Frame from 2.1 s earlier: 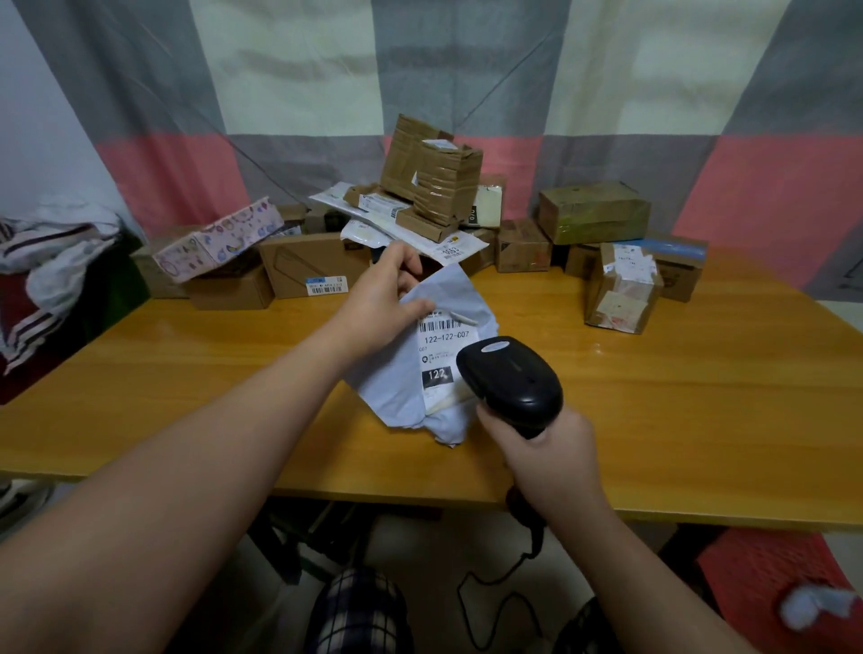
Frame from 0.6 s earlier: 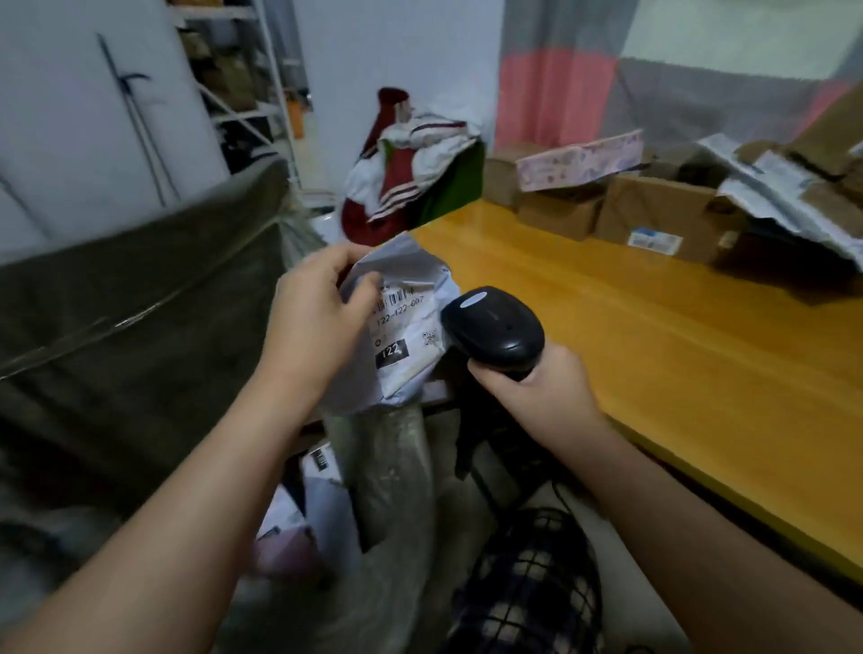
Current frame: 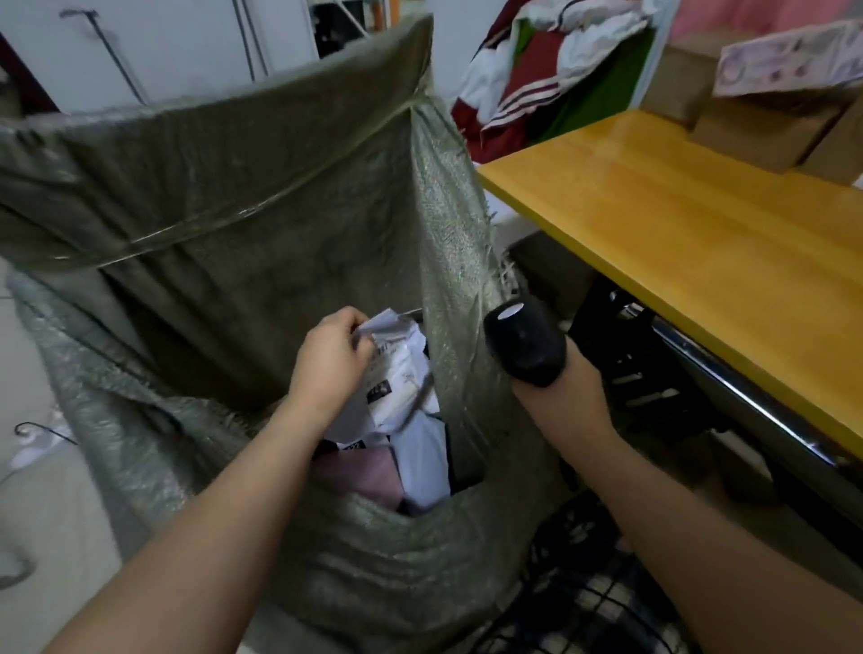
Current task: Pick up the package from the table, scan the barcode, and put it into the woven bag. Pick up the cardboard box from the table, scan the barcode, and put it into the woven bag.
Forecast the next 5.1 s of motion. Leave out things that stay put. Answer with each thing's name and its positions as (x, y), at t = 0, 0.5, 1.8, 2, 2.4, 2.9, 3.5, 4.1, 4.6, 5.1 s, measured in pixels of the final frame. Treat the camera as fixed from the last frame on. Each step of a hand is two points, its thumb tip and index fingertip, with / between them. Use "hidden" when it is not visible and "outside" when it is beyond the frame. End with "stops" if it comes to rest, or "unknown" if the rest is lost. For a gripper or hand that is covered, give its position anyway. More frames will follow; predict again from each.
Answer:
black barcode scanner: (525, 340) (783, 342) hidden hidden hidden outside outside outside (774, 327) (473, 357)
pale blue-gray plastic mailer: (383, 380) (379, 422) stops
small cardboard box with white labels: hidden hidden hidden hidden hidden hidden hidden hidden (710, 284) (379, 328)
left hand: (365, 336)/(369, 333) (588, 297)/(586, 283) outside outside outside outside outside outside (643, 327)/(566, 207) (386, 367)/(360, 293)
right hand: (508, 372)/(524, 345) (718, 369)/(753, 353) unknown

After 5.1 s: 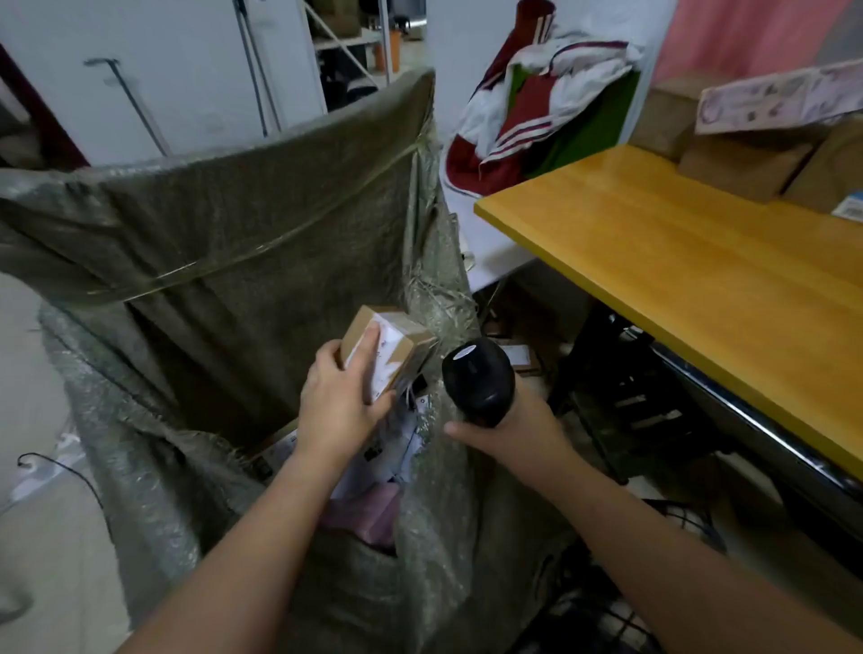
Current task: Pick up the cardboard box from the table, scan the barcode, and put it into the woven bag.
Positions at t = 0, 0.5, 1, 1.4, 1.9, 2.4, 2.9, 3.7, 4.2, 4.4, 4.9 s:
black barcode scanner: (479, 380) (452, 380) (464, 397) (422, 376) (402, 374) (516, 353) (595, 340) outside outside outside outside
small cardboard box with white labels: (388, 353) (307, 384) (324, 388) (335, 412) (347, 441) (337, 359) (311, 433) hidden hidden hidden hidden
pink patterned box: (779, 100) (779, 100) (779, 100) (779, 100) (779, 100) (779, 100) (779, 100) (779, 100) (773, 101) (836, 118) outside
large gray-green woven bag: (256, 364) (256, 364) (256, 364) (256, 364) (276, 368) (276, 378) (300, 424) (480, 212) stops
left hand: (394, 391)/(369, 320) (335, 403)/(334, 393) (351, 404)/(337, 389) (331, 366)/(347, 355) (369, 462)/(338, 397) (367, 383)/(316, 332) (406, 409)/(382, 370) (800, 211)/(814, 136) (802, 116)/(802, 58) (855, 143)/outside outside
right hand: (442, 429)/(463, 379) (429, 412)/(447, 373) (432, 435)/(448, 398) (375, 411)/(406, 374) (367, 404)/(409, 381) (506, 396)/(514, 365) (578, 387)/(595, 339) outside outside outside outside

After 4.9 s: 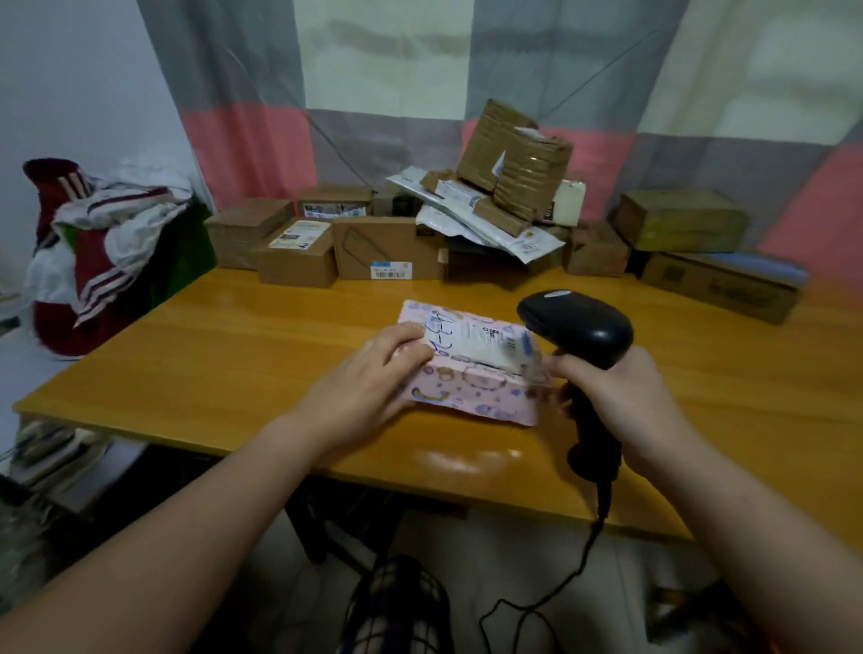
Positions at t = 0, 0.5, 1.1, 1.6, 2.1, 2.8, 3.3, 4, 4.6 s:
black barcode scanner: (580, 337) (619, 395) (682, 374) (619, 312) (634, 290) (479, 335) (124, 547) outside (180, 493)
pink patterned box: (472, 361) (495, 396) (532, 355) (496, 325) (493, 329) (377, 346) outside outside (54, 582)
left hand: (418, 400)/(425, 349) (501, 387)/(441, 382) (514, 378)/(481, 346) (505, 341)/(452, 284) (494, 342)/(443, 296) (363, 388)/(294, 339) outside outside outside
right hand: (538, 361)/(541, 358) (569, 401)/(567, 397) (621, 384)/(639, 364) (578, 325)/(589, 345) (587, 307)/(602, 335) (435, 359)/(461, 384) (90, 623)/(102, 597) outside (162, 579)/(174, 571)

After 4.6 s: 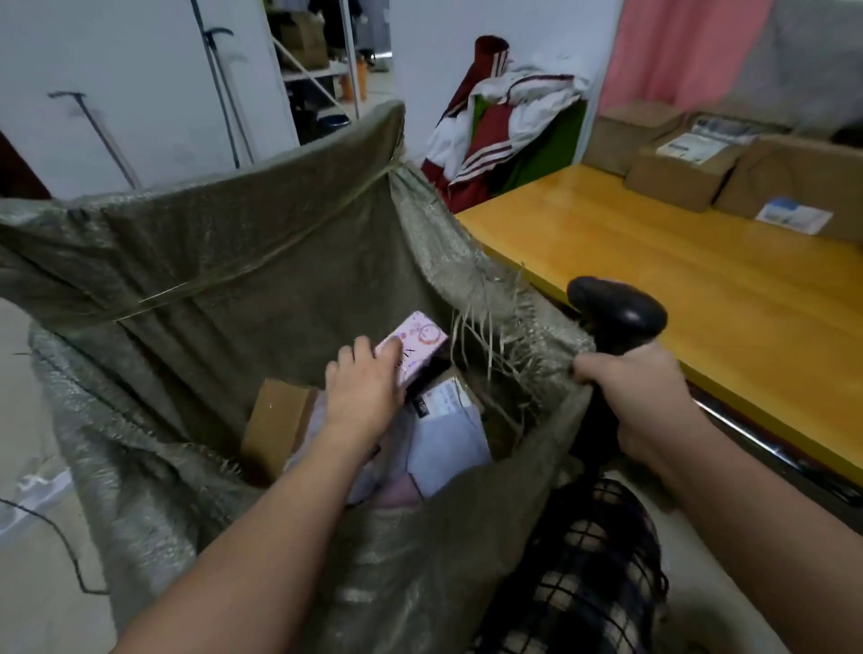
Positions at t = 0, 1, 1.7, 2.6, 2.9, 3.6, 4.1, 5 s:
black barcode scanner: (616, 317) outside outside outside outside outside outside outside
wide white plastic mailer: outside outside outside outside outside (829, 266) stops
large gray-green woven bag: (283, 391) (270, 368) stops
left hand: (401, 381)/(392, 340) outside outside outside outside outside outside outside
right hand: (571, 372)/(588, 370) outside outside outside outside outside outside outside

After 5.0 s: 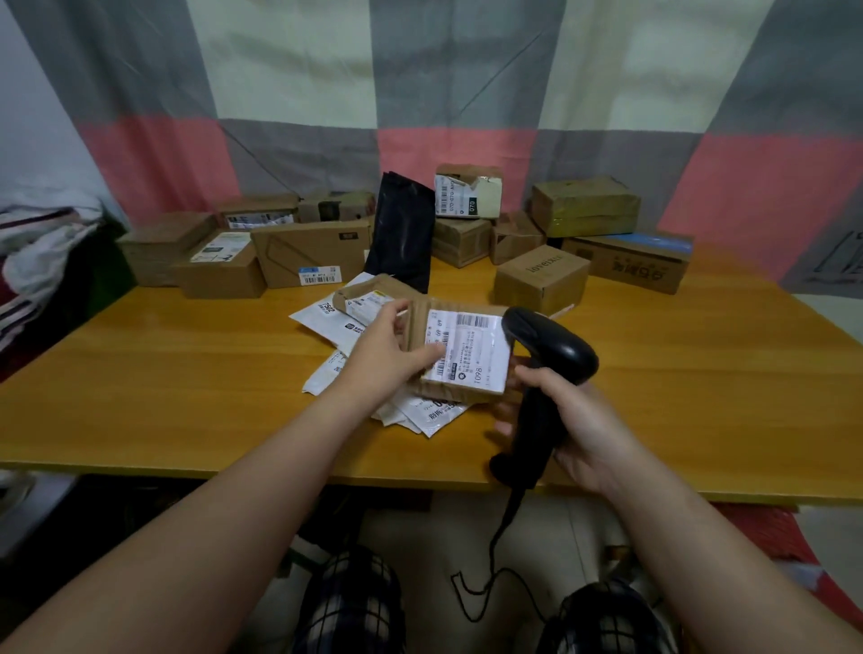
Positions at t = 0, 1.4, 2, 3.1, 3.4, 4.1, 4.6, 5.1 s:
black barcode scanner: (550, 355) (508, 332) (515, 367) (44, 544) outside (144, 498) (467, 411) (503, 336)
tape-wrapped ribbed cardboard box: (458, 351) (432, 316) (424, 324) outside outside hidden hidden hidden
flat printed cardboard box: (375, 299) (375, 299) (375, 299) (375, 299) (375, 299) (375, 299) (375, 299) (403, 299)
left hand: (445, 339)/(415, 293) (435, 344)/(400, 266) (427, 351)/(388, 273) outside outside outside (369, 440)/(360, 399) (409, 340)/(413, 320)
right hand: (508, 375)/(504, 363) (472, 354)/(485, 338) (484, 386)/(497, 397) (21, 606)/(22, 569) outside (123, 543)/(139, 513) (444, 450)/(456, 447) (477, 358)/(484, 355)

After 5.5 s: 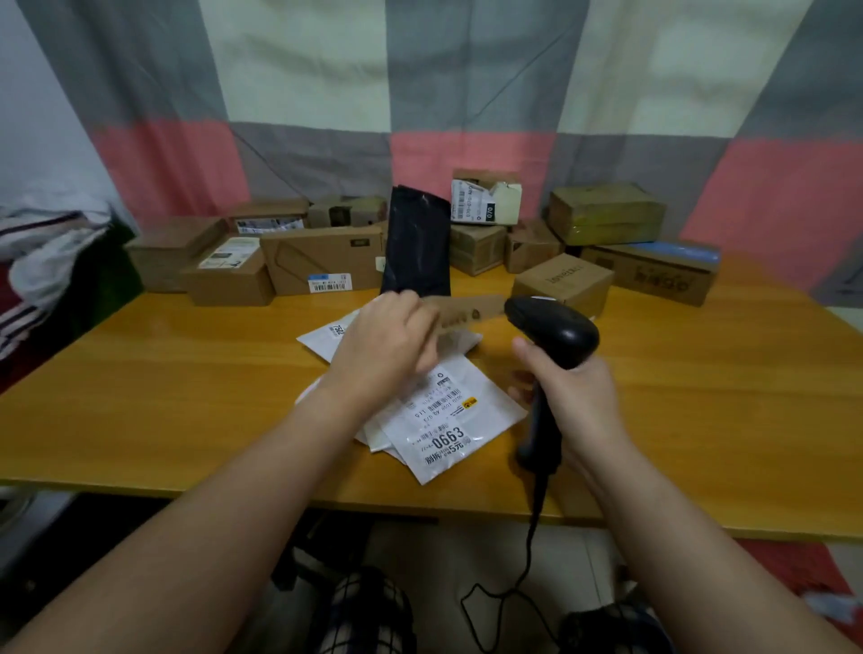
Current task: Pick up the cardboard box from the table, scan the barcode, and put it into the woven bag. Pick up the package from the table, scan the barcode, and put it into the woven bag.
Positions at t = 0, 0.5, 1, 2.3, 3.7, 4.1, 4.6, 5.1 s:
black barcode scanner: (553, 337) (572, 341) (550, 342) (477, 420) (7, 624) (205, 518) (523, 440) (545, 410)
flat printed cardboard box: (456, 313) (449, 388) (420, 356) (403, 354) outside outside hidden hidden
white mailer with bold 0663 print: (445, 415) (445, 415) (445, 415) (445, 415) (445, 415) (445, 415) (445, 415) (434, 399)
left hand: (427, 328)/(428, 310) (422, 369)/(397, 320) (368, 379)/(358, 370) (364, 381)/(356, 378) outside (5, 630)/outside (419, 422)/(386, 377) (377, 371)/(366, 364)
right hand: (511, 340)/(519, 347) (523, 368)/(531, 352) (511, 363)/(525, 373) (450, 445)/(460, 449) outside/(3, 634) (173, 573)/(198, 550) (486, 470)/(499, 464) (506, 432)/(517, 420)

